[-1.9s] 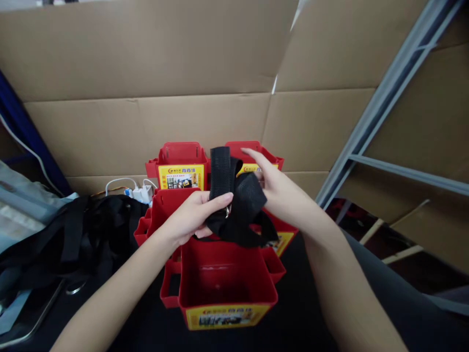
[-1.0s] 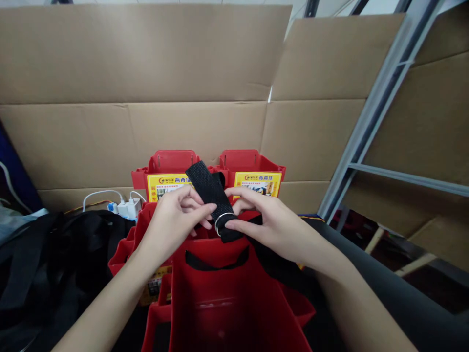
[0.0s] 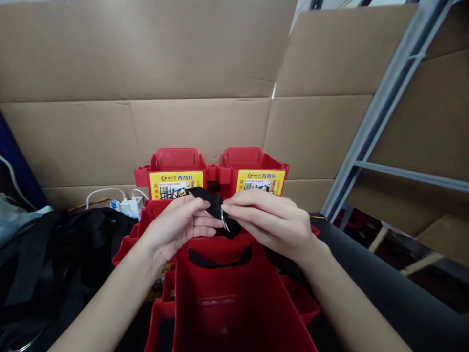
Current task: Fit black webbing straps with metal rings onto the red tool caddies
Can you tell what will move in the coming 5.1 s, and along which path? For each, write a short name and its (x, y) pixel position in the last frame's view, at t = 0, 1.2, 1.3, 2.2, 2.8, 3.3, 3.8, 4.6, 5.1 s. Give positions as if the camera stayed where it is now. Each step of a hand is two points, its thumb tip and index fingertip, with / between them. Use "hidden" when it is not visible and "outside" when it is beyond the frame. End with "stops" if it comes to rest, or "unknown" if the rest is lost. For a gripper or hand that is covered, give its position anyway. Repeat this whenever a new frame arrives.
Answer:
black webbing strap with metal rings: (218, 211) (209, 206) (208, 206) (215, 208) (228, 228) (234, 221) (238, 195) (247, 273) (211, 292)
red tool caddy with yellow label: (231, 296) (231, 296) (231, 296) (231, 296) (231, 296) (231, 296) (231, 296) (236, 322) (232, 324)
left hand: (209, 202)/(208, 202) (208, 212)/(198, 196) (206, 212)/(195, 195) (209, 209)/(199, 190) (204, 217)/(213, 207) (207, 226)/(213, 234) unknown
right hand: (237, 216)/(226, 214) (229, 225)/(214, 221) (229, 226)/(220, 227) (234, 207)/(229, 208) (220, 244)/(206, 190) (275, 180)/(269, 194) (271, 171)/(261, 183) (336, 330)/(329, 341) (191, 266)/(192, 275)

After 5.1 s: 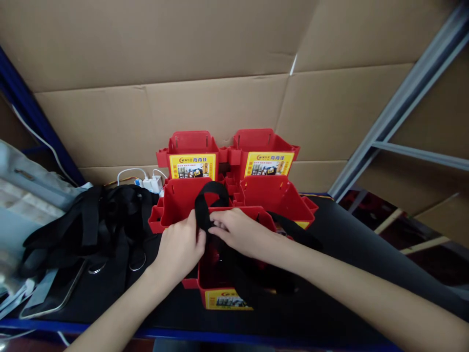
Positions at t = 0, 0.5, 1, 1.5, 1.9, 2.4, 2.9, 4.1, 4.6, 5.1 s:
black webbing strap with metal rings: (224, 244) (256, 231) (216, 263) (232, 281) (280, 215) (289, 204) (310, 200) (243, 305) hidden hidden
red tool caddy with yellow label: (238, 264) (242, 264) (241, 265) (233, 269) (230, 273) (233, 273) (229, 273) (224, 271) (225, 261) (226, 276)
left hand: (197, 227)/(199, 212) (203, 226)/(204, 210) (200, 225)/(202, 209) (195, 228)/(202, 212) (226, 222)/(233, 219) (225, 223)/(230, 220) (224, 223)/(230, 220) (225, 224)/(233, 215) (220, 318)/(225, 281) (213, 301)/(206, 306)
right hand: (209, 227)/(210, 233) (279, 213)/(280, 225) (224, 234)/(220, 236) (276, 220)/(254, 211) (322, 198)/(309, 201) (320, 190)/(305, 187) (306, 193)/(292, 183) (262, 297)/(239, 287) unknown

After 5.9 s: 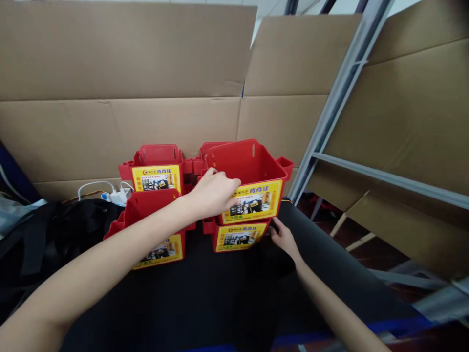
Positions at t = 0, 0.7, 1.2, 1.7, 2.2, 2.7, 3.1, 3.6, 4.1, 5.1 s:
black webbing strap with metal rings: (270, 259) (309, 241) (21, 221) (42, 251) hidden hidden hidden hidden hidden hidden
red tool caddy with yellow label: (246, 182) (229, 182) (229, 182) (229, 182) (229, 182) (235, 182) (235, 186) stops
left hand: (242, 198)/(232, 191) (269, 301)/(247, 209) (2, 160)/(16, 178) (60, 211)/(54, 196) (101, 216)/(98, 199) (142, 226)/(141, 213) (140, 225)/(136, 212) (171, 284)/(188, 270) (170, 284)/(186, 276) (157, 257)/(169, 252)
right hand: (270, 225)/(264, 211) (301, 230)/(306, 219) (60, 197)/(40, 171) (66, 293)/(67, 285) (176, 237)/(147, 229) (240, 203)/(250, 177) (236, 208)/(250, 181) (191, 268)/(184, 245) (193, 275)/(183, 255) (242, 188)/(242, 164)

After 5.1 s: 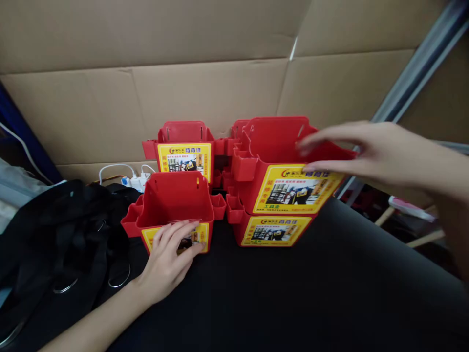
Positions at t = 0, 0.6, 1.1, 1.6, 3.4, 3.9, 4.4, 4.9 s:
red tool caddy with yellow label: (288, 166) (290, 176) (283, 223) (275, 272) (229, 260) stops
red tool caddy with yellow label: (273, 225) (289, 246) (269, 214) (293, 197) stops
black webbing strap with metal rings: hidden hidden hidden hidden (248, 178) (257, 163) (265, 156) (271, 172)
left hand: (189, 250)/(202, 246) (266, 283)/(291, 273) (270, 249)/(288, 236) (203, 329)/(221, 303) (221, 162)/(220, 159) (139, 178)/(127, 187) outside/(130, 43) outside/(254, 27)
right hand: (313, 165)/(307, 134) (312, 139)/(334, 162) unknown

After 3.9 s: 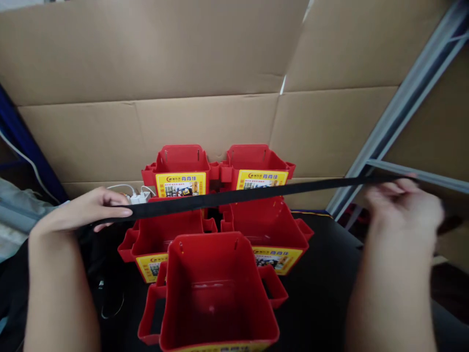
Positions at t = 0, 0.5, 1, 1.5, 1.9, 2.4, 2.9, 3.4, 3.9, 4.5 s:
black webbing strap with metal rings: (245, 195) (246, 202) (255, 211) (247, 206) (250, 228) (228, 202) (232, 217) (217, 207) stops
left hand: (134, 210)/(123, 218) (128, 71)/(128, 109) (248, 47)/(238, 85) (257, 89)/(243, 110) (259, 219)/(243, 204) (219, 201)/(217, 197) (230, 208)/(225, 207) (217, 240)/(216, 237) stops

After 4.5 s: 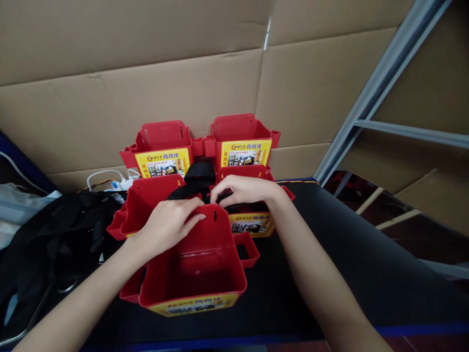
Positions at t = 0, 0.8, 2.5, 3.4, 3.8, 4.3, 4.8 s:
red tool caddy with yellow label: (193, 260) (194, 262) (192, 260) (186, 265) (186, 262) (206, 258) (184, 265)
black webbing strap with metal rings: (199, 181) (200, 180) (188, 234) (199, 227) (197, 226) (148, 241) (148, 227)
left hand: (202, 213)/(201, 209) (203, 214)/(209, 203) unknown
right hand: (220, 205)/(211, 208) (218, 209)/(207, 209) (217, 209)/(216, 212) (224, 202)/(218, 204) (212, 222)/(202, 222) (219, 215)/(218, 219) (182, 250)/(161, 198)

